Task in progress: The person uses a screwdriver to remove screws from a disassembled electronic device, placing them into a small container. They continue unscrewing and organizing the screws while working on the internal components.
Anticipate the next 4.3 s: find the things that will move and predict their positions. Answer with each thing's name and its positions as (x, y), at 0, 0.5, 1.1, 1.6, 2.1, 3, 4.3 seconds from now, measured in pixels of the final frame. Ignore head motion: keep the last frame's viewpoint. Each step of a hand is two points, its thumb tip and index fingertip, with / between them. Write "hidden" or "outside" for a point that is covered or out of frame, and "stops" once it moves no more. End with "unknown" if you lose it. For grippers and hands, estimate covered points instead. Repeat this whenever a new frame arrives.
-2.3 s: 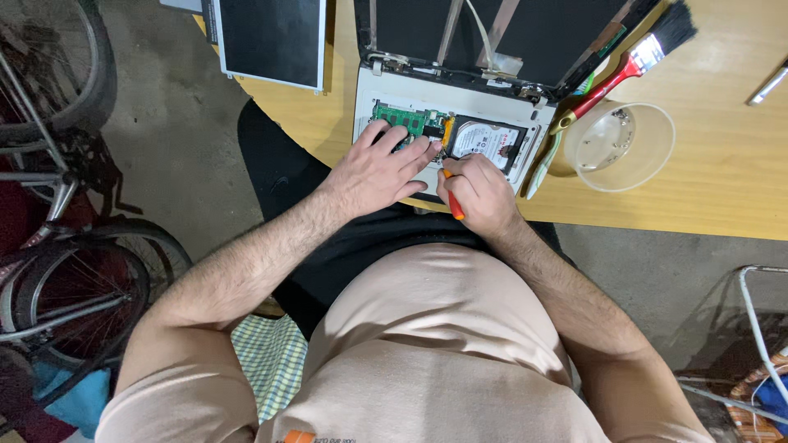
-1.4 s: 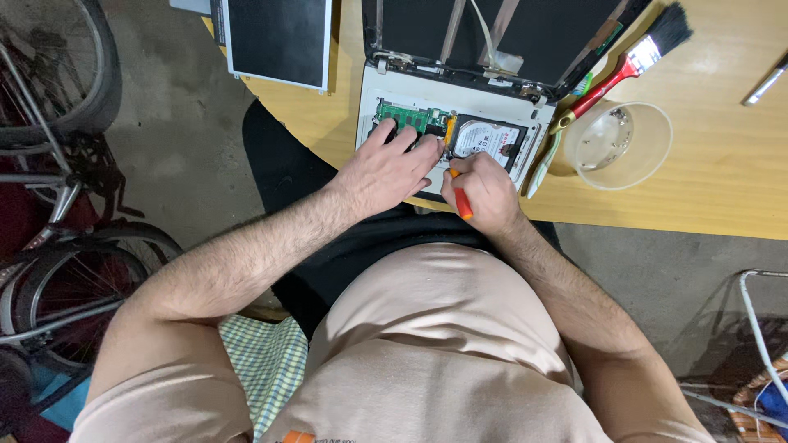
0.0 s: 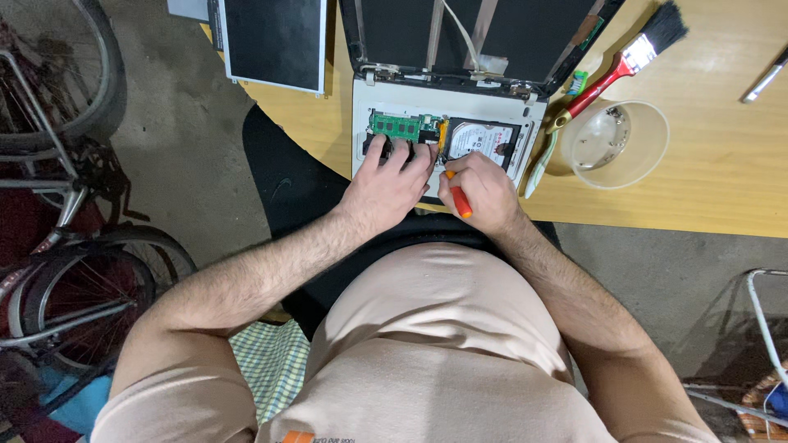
orange-red screwdriver: (457, 194) (458, 195) (459, 193) (464, 189) (476, 165) (466, 173) (552, 256)
disassembled white laptop: (451, 90) (449, 90) (451, 90) (451, 89) (450, 89) (450, 89) (452, 72)
left hand: (429, 184)/(424, 157) (429, 184)/(422, 159) (429, 185)/(422, 161) (427, 186)/(425, 157) (427, 186)/(428, 156) (427, 186)/(426, 157) (440, 215)/(436, 215)
right hand: (439, 177)/(451, 185) (441, 177)/(453, 185) (441, 175)/(453, 184) (443, 174)/(457, 181) (451, 158)/(461, 158) (442, 160)/(454, 168) (526, 242)/(545, 248)

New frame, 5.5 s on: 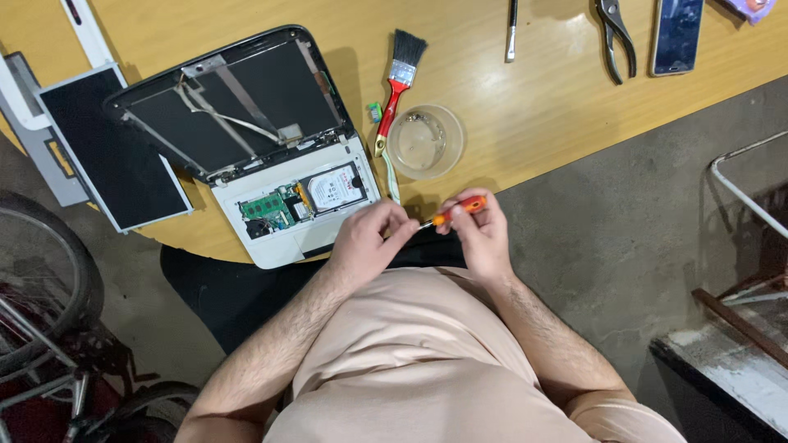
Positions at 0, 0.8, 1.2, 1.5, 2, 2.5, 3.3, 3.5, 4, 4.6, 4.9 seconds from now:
orange-red screwdriver: (456, 212) (473, 175) (471, 178) (470, 179) (454, 183) (480, 170) (489, 178) (497, 178) (501, 174) (466, 162) (460, 160)
clear plastic container: (425, 141) (432, 155) (432, 154) (432, 156) (432, 155) (431, 153) (433, 149) (433, 149) (432, 158) stops
left hand: (414, 225)/(406, 223) (436, 194)/(406, 119) (437, 195)/(403, 119) (438, 196)/(402, 120) (436, 197)/(401, 119) (437, 196)/(409, 125) (423, 176)/(420, 175) (425, 179)/(415, 152) (438, 194)/(403, 116) stops
right hand: (456, 208)/(460, 198) (468, 174)/(478, 167) (463, 174)/(471, 170) (465, 176)/(471, 173) (446, 180)/(451, 177) (481, 166)/(487, 164) (505, 166)/(498, 169) (513, 168)/(507, 166) (514, 168)/(507, 166) (452, 160)/(460, 156) (446, 158)/(452, 151)

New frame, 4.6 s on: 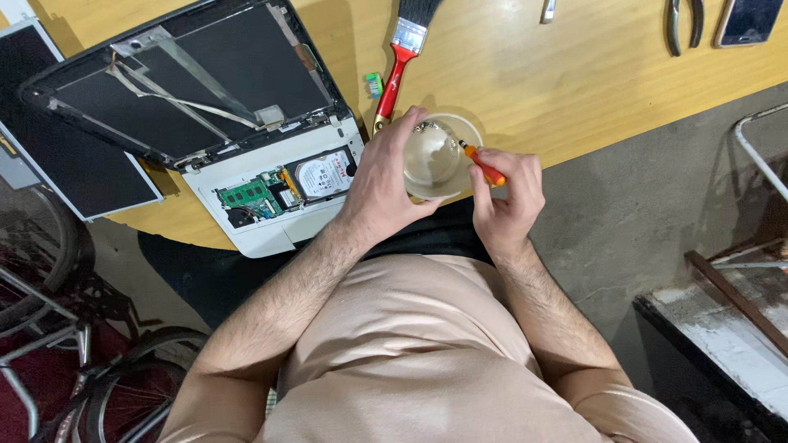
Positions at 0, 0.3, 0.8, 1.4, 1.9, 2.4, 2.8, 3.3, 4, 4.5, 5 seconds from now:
orange-red screwdriver: (485, 166) (478, 163) (497, 158) (498, 164) (491, 186) (467, 213) (443, 226) (423, 217) (369, 165) (365, 163) (353, 164)
left hand: (446, 194)/(416, 105) (443, 194)/(416, 105) (439, 193)/(419, 109) (449, 186)/(433, 164) (432, 188)/(420, 185) (412, 202)/(405, 203) (403, 216)/(392, 216) (341, 240)/(331, 231) (368, 204)/(342, 166) (369, 201)/(341, 158) (368, 202)/(343, 158)
right hand: (468, 163)/(478, 158) (461, 159)/(469, 152) (490, 154)/(499, 150) (510, 156)/(508, 149) (490, 181)/(495, 173) (460, 211)/(469, 205) (426, 228)/(444, 213) (410, 217)/(425, 205) (358, 163)/(358, 154) (351, 160)/(354, 159) (352, 164)/(371, 162)

